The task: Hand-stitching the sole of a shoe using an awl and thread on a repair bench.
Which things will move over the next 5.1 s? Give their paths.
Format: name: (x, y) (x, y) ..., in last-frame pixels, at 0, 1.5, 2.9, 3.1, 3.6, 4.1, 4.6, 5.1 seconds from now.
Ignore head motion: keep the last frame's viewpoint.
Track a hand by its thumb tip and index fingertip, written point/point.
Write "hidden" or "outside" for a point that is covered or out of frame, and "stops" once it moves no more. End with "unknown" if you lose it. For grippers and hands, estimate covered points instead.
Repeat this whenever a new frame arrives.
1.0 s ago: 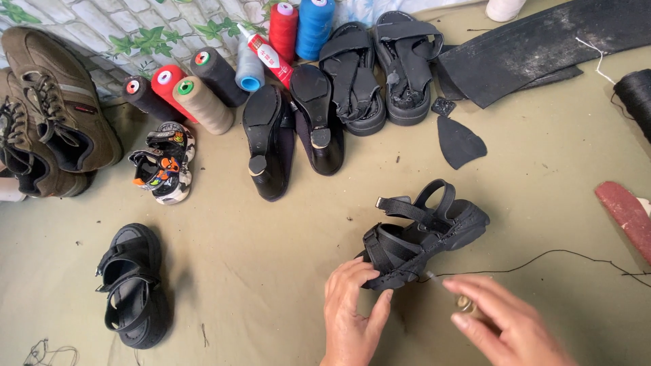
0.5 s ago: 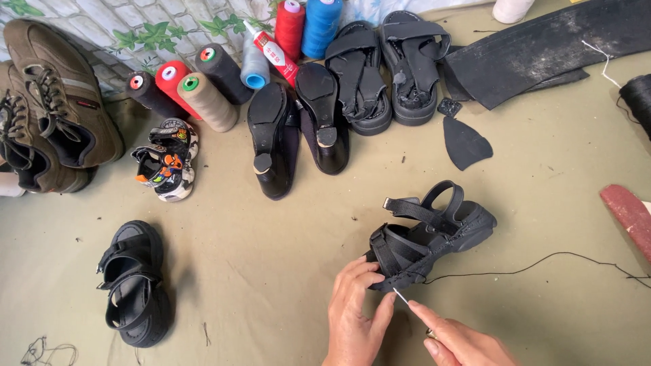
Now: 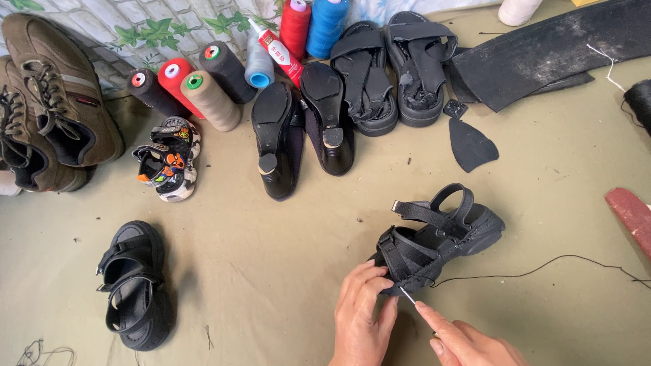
black strappy sandal: (437, 244) (430, 236) (435, 237) (436, 238) (434, 238) (430, 236) stops
stitching awl: (432, 329) (437, 327) (444, 325) (442, 325) (441, 324) (436, 315) stops
left hand: (394, 290)/(389, 285) (387, 292)/(394, 264) (400, 289)/(406, 273) (405, 293)/(408, 274) (402, 295)/(406, 273) (402, 293)/(403, 274) stops
right hand: (447, 344)/(424, 302) (467, 336)/(436, 304) (447, 337)/(435, 303) (445, 334)/(432, 303) (441, 334)/(432, 303) (437, 325)/(425, 295) (438, 316)/(419, 296) (439, 311)/(417, 294)

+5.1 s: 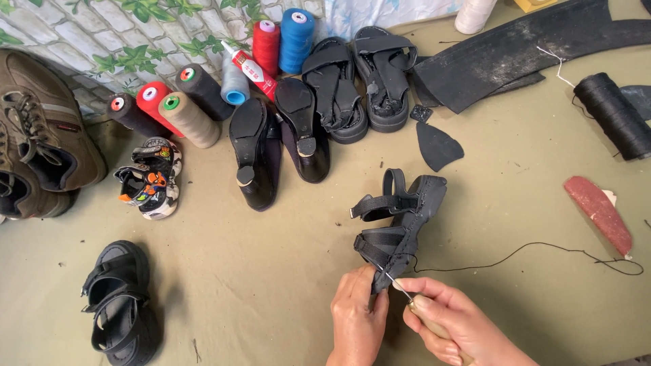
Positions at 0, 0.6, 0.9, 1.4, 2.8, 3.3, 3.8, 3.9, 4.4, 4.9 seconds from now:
black strappy sandal: (401, 230) (406, 228) (406, 223) (412, 227) (420, 236) (420, 236) (420, 234) stops
right hand: (418, 303)/(396, 289) (418, 310)/(398, 283) (417, 306)/(398, 277) (422, 315)/(416, 290) (412, 316)/(399, 284) (412, 317)/(403, 303) (414, 311)/(405, 305) (416, 304)/(403, 304) (405, 300)/(394, 291) (412, 302)/(391, 286)

